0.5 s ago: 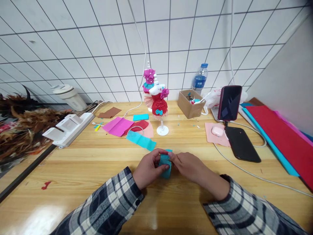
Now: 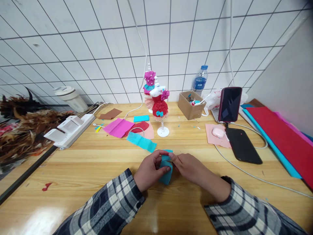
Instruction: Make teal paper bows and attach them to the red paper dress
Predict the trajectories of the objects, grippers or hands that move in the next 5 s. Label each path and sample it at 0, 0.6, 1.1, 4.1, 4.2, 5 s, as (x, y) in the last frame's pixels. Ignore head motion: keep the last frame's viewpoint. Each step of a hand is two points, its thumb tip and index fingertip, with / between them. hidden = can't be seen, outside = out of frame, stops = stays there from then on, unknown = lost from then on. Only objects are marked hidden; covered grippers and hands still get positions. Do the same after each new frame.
small teal paper rectangle: (166, 168) (166, 172) (136, 158) (144, 151) (145, 151) (144, 147)
black thread snips: hidden (168, 159) (168, 147) stops
left hand: (172, 170)/(170, 157) (169, 169)/(168, 152) (139, 153)/(147, 146) (144, 146)/(141, 140) (144, 147)/(142, 140) (145, 143)/(142, 134)
right hand: (169, 153)/(175, 171) (171, 151)/(176, 168) (166, 147)/(166, 148) unknown

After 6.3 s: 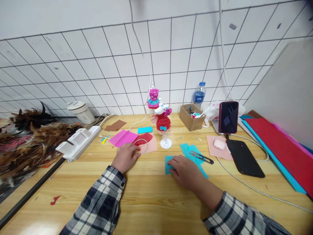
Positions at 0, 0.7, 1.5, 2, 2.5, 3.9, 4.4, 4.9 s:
thin white tape roll: (141, 146) (138, 139) (170, 169) (168, 160) (165, 160) (153, 157) stops
left hand: (141, 153)/(142, 151) (136, 145)/(136, 141) (167, 178)/(174, 179) (166, 173)/(173, 176) (165, 173)/(168, 176) unknown
right hand: (171, 170)/(169, 169) (175, 158)/(173, 156) (175, 163)/(169, 158) (176, 162)/(171, 155) (171, 170)/(171, 160) (173, 181)/(167, 179) (172, 175)/(168, 172) (174, 173)/(173, 170)

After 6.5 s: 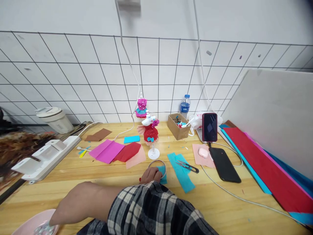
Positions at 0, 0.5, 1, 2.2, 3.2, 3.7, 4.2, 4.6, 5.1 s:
small teal paper rectangle: (163, 174) (163, 174) (163, 174) (163, 174) (165, 176) (163, 182) stops
thin white tape roll: (157, 170) (156, 170) hidden (152, 168) (142, 170) (138, 158) (137, 153) (136, 161) (136, 163)
pink dish of beads: (38, 227) (59, 211) (131, 175) (181, 143) stops
tiny red paper bow: (140, 179) (140, 179) (140, 179) (140, 179) (140, 179) (140, 179) (142, 188) (152, 173) (151, 177)
right hand: (39, 231)/(62, 216) (77, 207)/(83, 210) (152, 177)/(151, 180) (188, 152)/(185, 142) (163, 196)/(158, 187) (160, 171)/(159, 171) (144, 185)/(143, 187) (154, 174)/(154, 174) (153, 178)/(153, 178)

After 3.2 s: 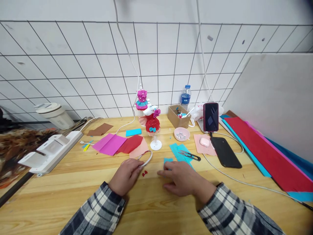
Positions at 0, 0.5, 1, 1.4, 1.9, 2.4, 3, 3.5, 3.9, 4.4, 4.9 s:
thin white tape roll: (145, 159) (141, 147) (139, 144) (139, 151) (139, 152) (139, 152) (138, 152) (143, 151) (152, 163) (155, 162) (155, 163)
tiny red paper bow: (145, 173) (145, 173) (146, 176) (154, 161) (154, 164) (154, 166) hidden hidden hidden hidden hidden
left hand: (143, 166)/(146, 165) (141, 156)/(143, 154) (140, 151)/(141, 148) (141, 154)/(140, 148) (153, 165)/(154, 166) (148, 167)/(152, 166) (137, 159)/(138, 160) (141, 161)/(143, 163) (154, 176)/(155, 176) (155, 175)/(161, 171) (153, 174)/(163, 168)
right hand: (166, 182)/(161, 174) (163, 159)/(162, 160) (148, 173)/(147, 175) (157, 162)/(157, 162) (156, 165)/(156, 165) (155, 165)/(156, 166) (187, 108)/(186, 106) (167, 160)/(164, 157) (154, 179)/(156, 162) (158, 171)/(162, 162) (158, 173)/(160, 171)

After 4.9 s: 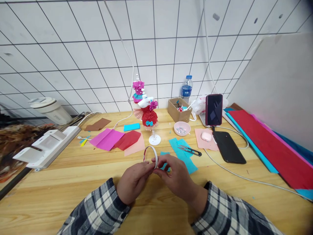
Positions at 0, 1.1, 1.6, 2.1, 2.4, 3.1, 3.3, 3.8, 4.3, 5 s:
thin white tape roll: (151, 159) (154, 168) (162, 169) (160, 173) (162, 168) (160, 165) (158, 167) (158, 168) (159, 166) (146, 165)
left hand: (150, 171)/(159, 164) (153, 180)/(160, 186) (156, 180)/(166, 180) (157, 184)/(164, 175) (155, 181)/(164, 176) (155, 177)/(165, 173) (154, 176)/(166, 177) (155, 178)/(162, 178) (156, 178)/(160, 178) (153, 174)/(156, 178)
right hand: (154, 169)/(157, 167) (160, 169)/(156, 158) (165, 168)/(160, 158) (165, 166)/(157, 158) (166, 162)/(161, 151) (163, 169)/(160, 150) (163, 165)/(162, 146) (161, 169)/(157, 150) (162, 160)/(160, 149) (157, 169)/(156, 166)

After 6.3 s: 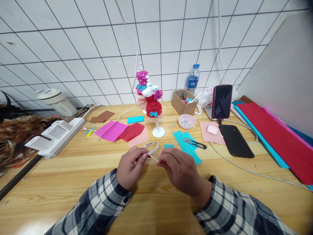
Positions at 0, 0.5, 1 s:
thin white tape roll: (151, 148) (137, 137) (135, 138)
left hand: (147, 154)/(150, 155) (137, 141)/(138, 132) (156, 163)/(154, 171)
right hand: (161, 161)/(161, 162) (163, 155)/(165, 159) (161, 157)/(164, 161)

